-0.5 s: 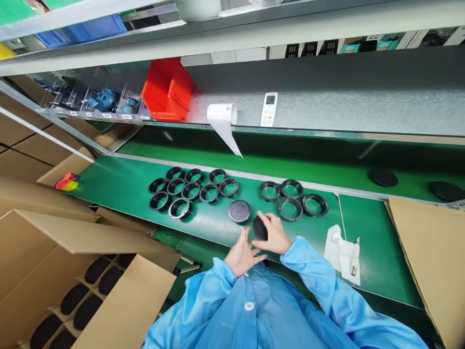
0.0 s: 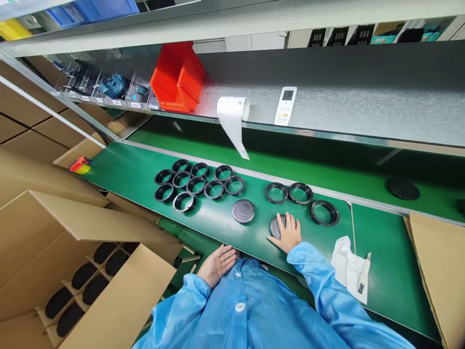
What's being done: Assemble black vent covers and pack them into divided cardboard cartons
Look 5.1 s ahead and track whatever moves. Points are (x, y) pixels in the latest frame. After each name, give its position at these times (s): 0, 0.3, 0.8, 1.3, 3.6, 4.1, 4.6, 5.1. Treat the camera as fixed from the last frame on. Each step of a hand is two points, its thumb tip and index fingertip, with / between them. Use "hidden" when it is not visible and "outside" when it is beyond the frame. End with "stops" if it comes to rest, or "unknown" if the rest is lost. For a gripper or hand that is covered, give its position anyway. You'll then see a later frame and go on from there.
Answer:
round black vent cover: (243, 210) (243, 210) (253, 217) (106, 291) hidden hidden hidden hidden
round black vent cover: (279, 227) (277, 226) (235, 240) (184, 256) hidden hidden hidden hidden
round black vent cover: (403, 188) (403, 188) (403, 188) (403, 188) (403, 188) (403, 188) (353, 169) (279, 198)
left hand: (224, 245)/(231, 247) (236, 234)/(236, 236) (262, 234)/(253, 207) (115, 297)/(85, 287) unknown

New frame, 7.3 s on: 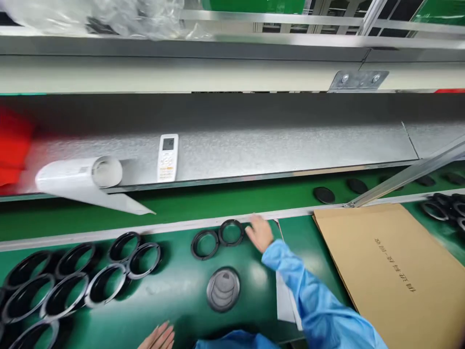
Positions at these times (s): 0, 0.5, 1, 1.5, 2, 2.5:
round black vent cover: (324, 195) (295, 223) (254, 262) (193, 319) (208, 332) (220, 335)

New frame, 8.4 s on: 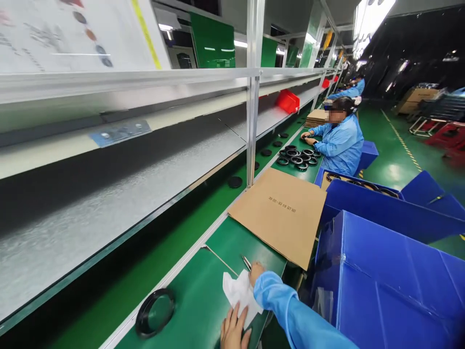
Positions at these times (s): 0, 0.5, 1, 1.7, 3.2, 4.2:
utility knife: (248, 265) (336, 265) outside outside (361, 260) (367, 267)
white cloth: (247, 287) (246, 277) stops
blue corrugated plastic box: (396, 291) (396, 291) outside outside outside outside
right hand: (254, 275)/(251, 268) (347, 284)/(332, 273) outside outside (389, 272)/(360, 258) (391, 271)/(370, 267)

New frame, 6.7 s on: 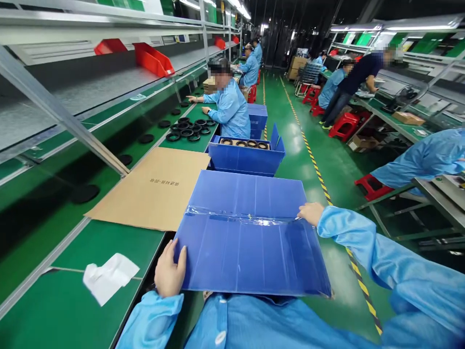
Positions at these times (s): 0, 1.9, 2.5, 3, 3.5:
utility knife: (299, 217) (261, 201) (191, 206) (191, 206) (194, 202)
left hand: (184, 249)/(177, 240) (185, 249)/(179, 241) (183, 264)/(181, 245) (184, 267)/(181, 246) (180, 268)/(180, 248)
right hand: (305, 216)/(301, 221) (251, 202)/(248, 204) (188, 201)/(190, 211) (191, 199)/(193, 210) (194, 196)/(197, 205)

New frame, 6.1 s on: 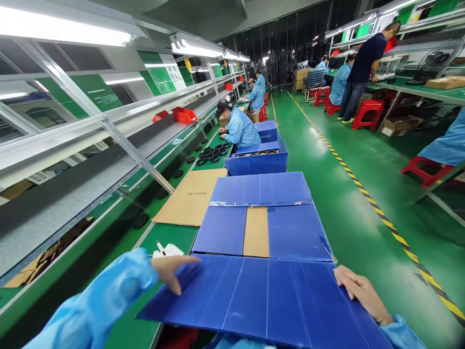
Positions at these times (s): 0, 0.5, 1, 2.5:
blue corrugated plastic box: (258, 233) (259, 236) (249, 228) (236, 236)
left hand: (185, 284)/(201, 260) (251, 269)/(252, 249) unknown
right hand: (337, 272)/(352, 294) (327, 295)/(315, 261) (258, 246)/(257, 232) (337, 205)/(336, 203)

